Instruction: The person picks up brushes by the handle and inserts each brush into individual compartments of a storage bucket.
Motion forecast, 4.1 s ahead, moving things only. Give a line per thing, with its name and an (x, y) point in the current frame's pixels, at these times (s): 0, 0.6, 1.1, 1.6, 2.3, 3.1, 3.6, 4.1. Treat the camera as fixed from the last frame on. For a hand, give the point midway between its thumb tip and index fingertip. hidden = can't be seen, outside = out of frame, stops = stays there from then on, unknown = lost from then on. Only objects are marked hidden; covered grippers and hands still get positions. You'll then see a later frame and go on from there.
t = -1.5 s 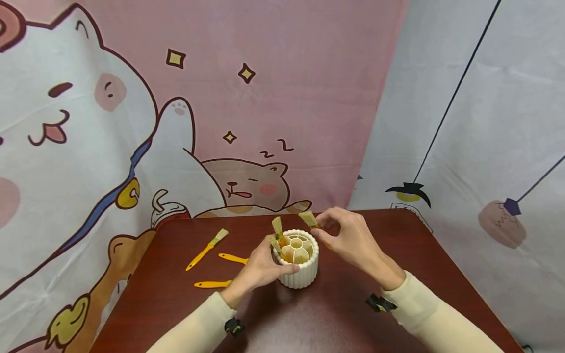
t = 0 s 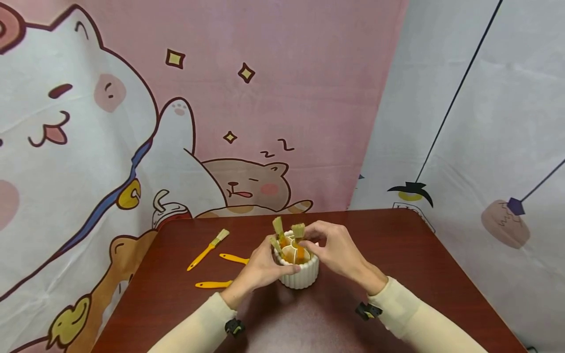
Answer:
yellow-handled brush: (299, 241) (295, 255) (289, 258) (288, 260) (284, 253) stops
left hand: (296, 253) (296, 253) (297, 253) (297, 253) (297, 252) (294, 250) (276, 247) (249, 272)
right hand: (306, 242) (308, 258) (307, 265) (309, 260) (311, 250) (307, 250) stops

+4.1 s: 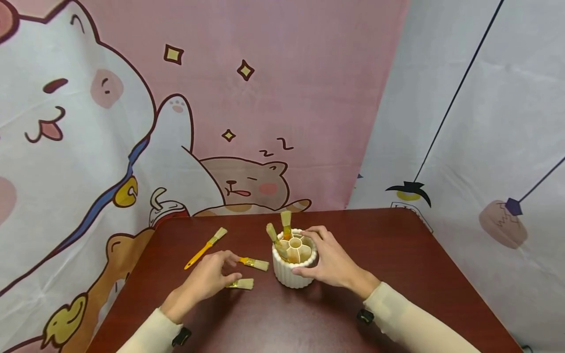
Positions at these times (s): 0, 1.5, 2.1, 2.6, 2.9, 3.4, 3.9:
yellow-handled brush: (235, 283) (232, 284) (232, 283) (233, 283) (234, 280) (235, 261) (239, 251)
left hand: (247, 271) (237, 287) (239, 286) (241, 287) (242, 285) (242, 265) (247, 248)

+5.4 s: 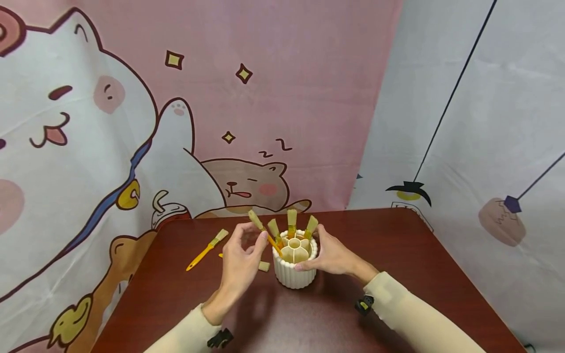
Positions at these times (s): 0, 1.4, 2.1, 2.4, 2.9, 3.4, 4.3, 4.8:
yellow-handled brush: (267, 233) (282, 244) (281, 245) (279, 246) (279, 249) (275, 240) stops
yellow-handled brush: (262, 266) (262, 266) (262, 266) (262, 266) (262, 266) (262, 266) (245, 258) (246, 259)
left hand: (271, 232) (285, 244) (285, 248) (284, 250) (282, 252) (255, 252) (257, 266) (256, 268)

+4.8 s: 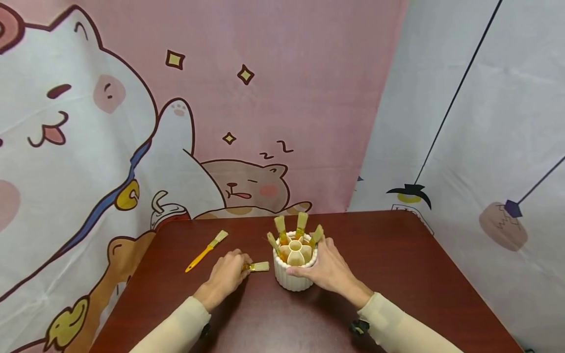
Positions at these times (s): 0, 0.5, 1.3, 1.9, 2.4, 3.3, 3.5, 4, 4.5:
yellow-handled brush: (248, 267) (247, 268) (243, 261) (241, 251) (245, 242) (257, 238) (259, 236) (265, 232) (272, 238)
left hand: (255, 270) (254, 271) (250, 263) (248, 253) (251, 245) (260, 233) (263, 230) (270, 228) (277, 233)

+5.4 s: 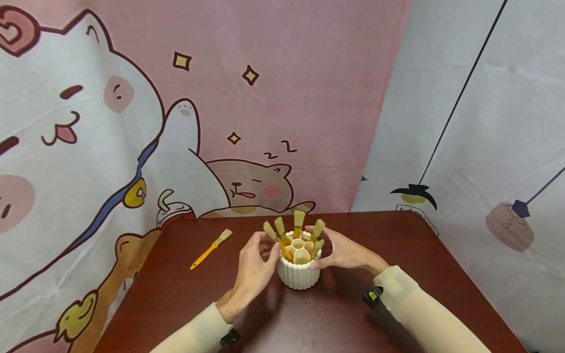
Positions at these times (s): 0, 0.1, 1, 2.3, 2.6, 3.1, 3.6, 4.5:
yellow-handled brush: (211, 249) (211, 249) (211, 249) (211, 249) (211, 249) (211, 249) (213, 246) (227, 250)
left hand: (284, 243) (284, 244) (285, 250) (265, 247) (258, 245) (244, 247) (237, 247) (242, 253)
right hand: (314, 246) (314, 246) (313, 246) (313, 249) (312, 251) (312, 253) (312, 257) (315, 253)

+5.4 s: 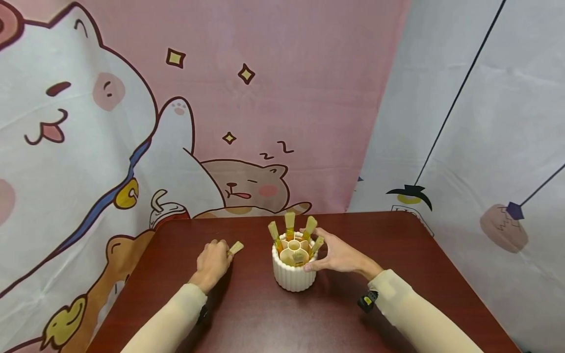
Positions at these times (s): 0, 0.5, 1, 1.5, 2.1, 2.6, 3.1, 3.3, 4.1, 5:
yellow-handled brush: (225, 256) (226, 253) (227, 245) (233, 240) (246, 235) (254, 231) (261, 228) (265, 230) (275, 243) (276, 249)
left hand: (235, 255) (235, 253) (236, 242) (241, 234) (252, 229) (258, 224) (265, 223) (268, 225) (278, 238) (280, 245)

